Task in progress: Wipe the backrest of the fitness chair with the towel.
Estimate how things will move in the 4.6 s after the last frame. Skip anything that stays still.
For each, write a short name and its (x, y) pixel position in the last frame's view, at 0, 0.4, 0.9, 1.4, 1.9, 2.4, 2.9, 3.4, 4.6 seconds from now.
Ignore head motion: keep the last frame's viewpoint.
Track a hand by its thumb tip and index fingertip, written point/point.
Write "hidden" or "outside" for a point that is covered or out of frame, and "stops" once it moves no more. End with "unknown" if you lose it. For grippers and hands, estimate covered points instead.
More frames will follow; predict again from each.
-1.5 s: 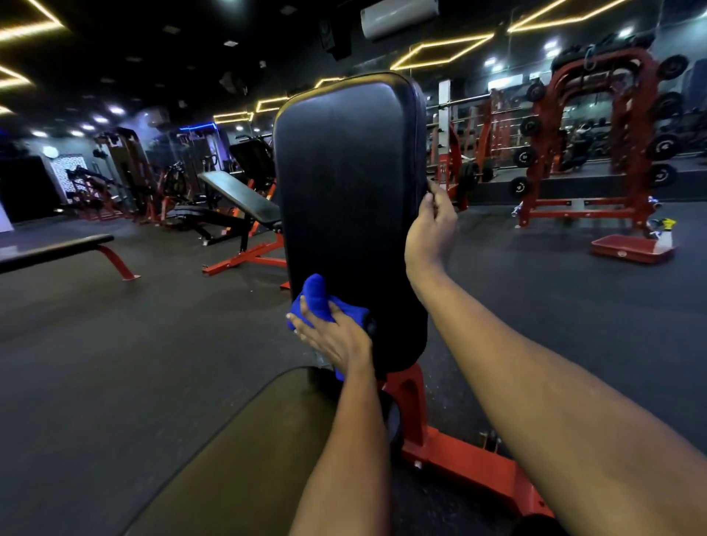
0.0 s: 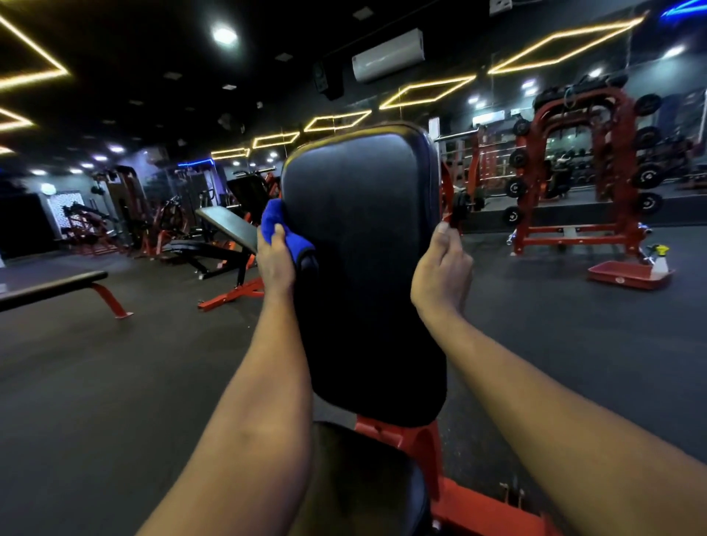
blue towel: (286, 234) (289, 247) (284, 225) (373, 137) (344, 143) (332, 140) (441, 124) (444, 114) (415, 224)
left hand: (279, 229)/(274, 223) (283, 239)/(282, 231) (281, 219)/(278, 211) (387, 126)/(387, 111) (355, 127)/(348, 116) (338, 131)/(335, 128) (434, 87)/(441, 102) (337, 70)/(364, 94) (373, 125)/(383, 121)
right hand: (451, 222)/(433, 231) (445, 197)/(425, 215) (443, 197)/(424, 213) (444, 199)/(426, 214) (445, 199)/(427, 214) (444, 199)/(424, 215) (489, 89)/(469, 81) (457, 74)/(485, 25) (426, 186)/(452, 164)

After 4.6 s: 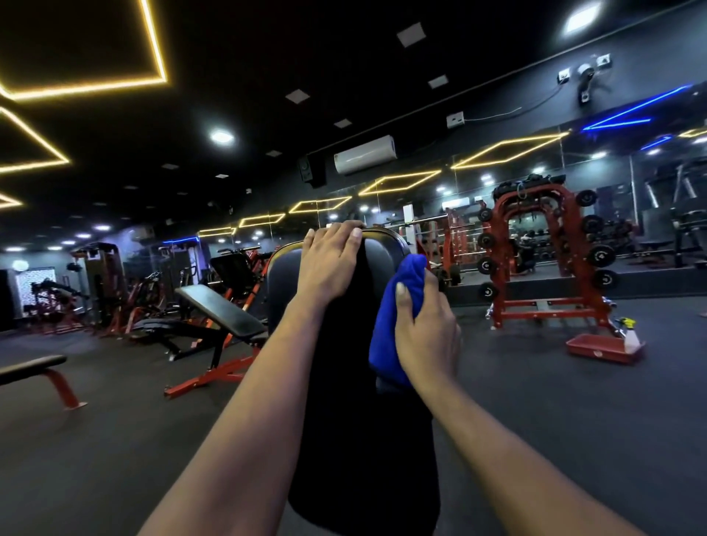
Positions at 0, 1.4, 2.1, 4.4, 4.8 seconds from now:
blue towel: (395, 320) (427, 529) outside (360, 522) (350, 523)
left hand: (354, 231)/(362, 226) (286, 504)/(282, 483) (260, 517)/(268, 507) outside outside
right hand: (404, 286)/(426, 265) (440, 478)/(450, 440) outside/(375, 502) (409, 521)/outside unknown

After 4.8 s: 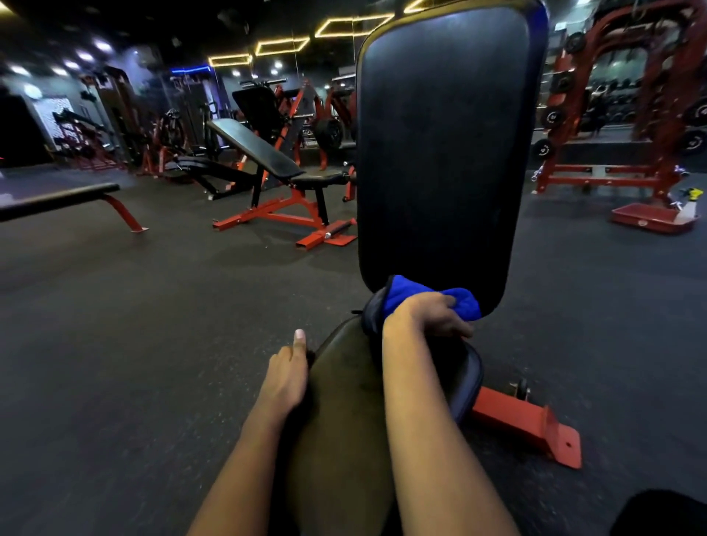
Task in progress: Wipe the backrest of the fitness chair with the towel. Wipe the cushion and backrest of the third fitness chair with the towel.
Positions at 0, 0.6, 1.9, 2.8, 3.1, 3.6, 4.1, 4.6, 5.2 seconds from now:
blue towel: (433, 291) (425, 287) (392, 358) (441, 363) (356, 377) (348, 322) (315, 220) hidden hidden
left hand: (298, 330)/(311, 361) (297, 330)/(308, 361) (271, 353)/(275, 380) (247, 397)/(271, 425) (235, 409)/(272, 444) (294, 315)/(287, 283) (282, 188)/(256, 186) unknown

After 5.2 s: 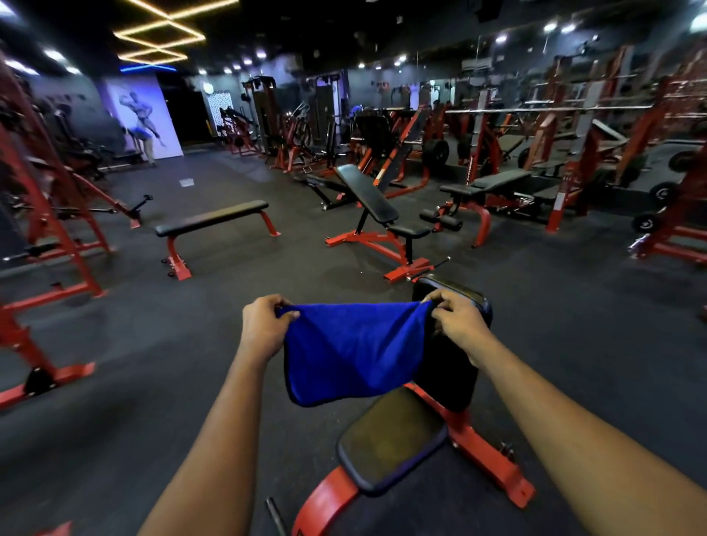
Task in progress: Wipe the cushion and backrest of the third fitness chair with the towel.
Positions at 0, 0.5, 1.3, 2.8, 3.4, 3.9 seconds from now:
blue towel: (353, 348) (356, 348) (316, 273) (248, 372) (94, 383) (71, 346)
left hand: (293, 312)/(290, 309) (287, 298)/(283, 301) (170, 198)/(200, 208) (253, 300)/(237, 301) (106, 329)/(94, 332) (81, 311)/(61, 305)
right hand: (438, 319)/(423, 312) (438, 313)/(436, 312) (411, 196)/(398, 205) (292, 345)/(304, 335) (145, 369)/(152, 354) (119, 334)/(130, 324)

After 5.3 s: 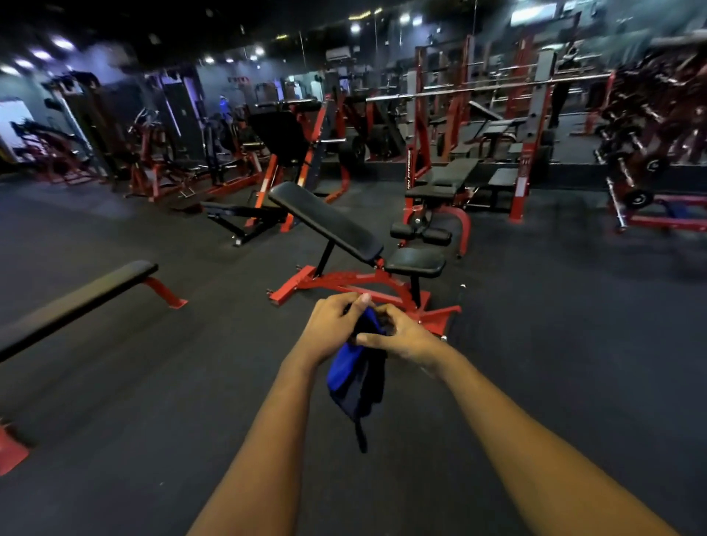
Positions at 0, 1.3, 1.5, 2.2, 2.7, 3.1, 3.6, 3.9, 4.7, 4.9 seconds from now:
blue towel: (357, 367) (386, 175) (390, 174) (384, 177) (383, 171) (383, 167) (380, 192) (376, 195) (415, 224) (418, 233)
left hand: (368, 299)/(369, 316) (349, 149)/(351, 162) (353, 148)/(355, 162) (347, 151)/(346, 161) (343, 148)/(343, 154) (341, 144)/(341, 151) (376, 160)/(373, 168) (378, 173)/(373, 174) (397, 211)/(394, 213) (404, 220)/(402, 223)
right hand: (356, 344)/(365, 323) (436, 150)/(429, 164) (437, 151)/(434, 164) (426, 162)/(426, 163) (427, 150)/(425, 158) (427, 145)/(425, 154) (381, 172)/(384, 170) (397, 186)/(387, 180) (420, 220)/(423, 222) (424, 230)/(428, 232)

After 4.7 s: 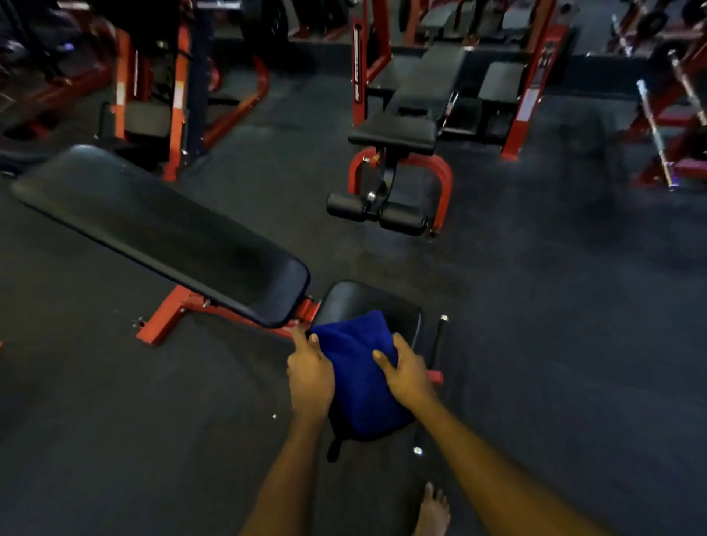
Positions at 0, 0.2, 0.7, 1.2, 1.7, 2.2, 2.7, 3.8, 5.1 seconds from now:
blue towel: (362, 374) (373, 365) (349, 341) (376, 338) (378, 342) (380, 351) (394, 344) (399, 329) (404, 328)
left hand: (310, 334)/(304, 327) (336, 328)/(331, 329) (333, 319)/(331, 308) (329, 301)/(332, 294) (342, 276)/(350, 283) (342, 276)/(349, 286) (337, 275)/(348, 280) stops
right hand: (375, 351)/(385, 354) (386, 347)/(395, 348) (364, 337)/(375, 333) (352, 321)/(376, 309) (355, 323)/(377, 311) (354, 328)/(374, 314) (375, 321)/(393, 310) (389, 313)/(407, 304) (386, 310)/(400, 300)

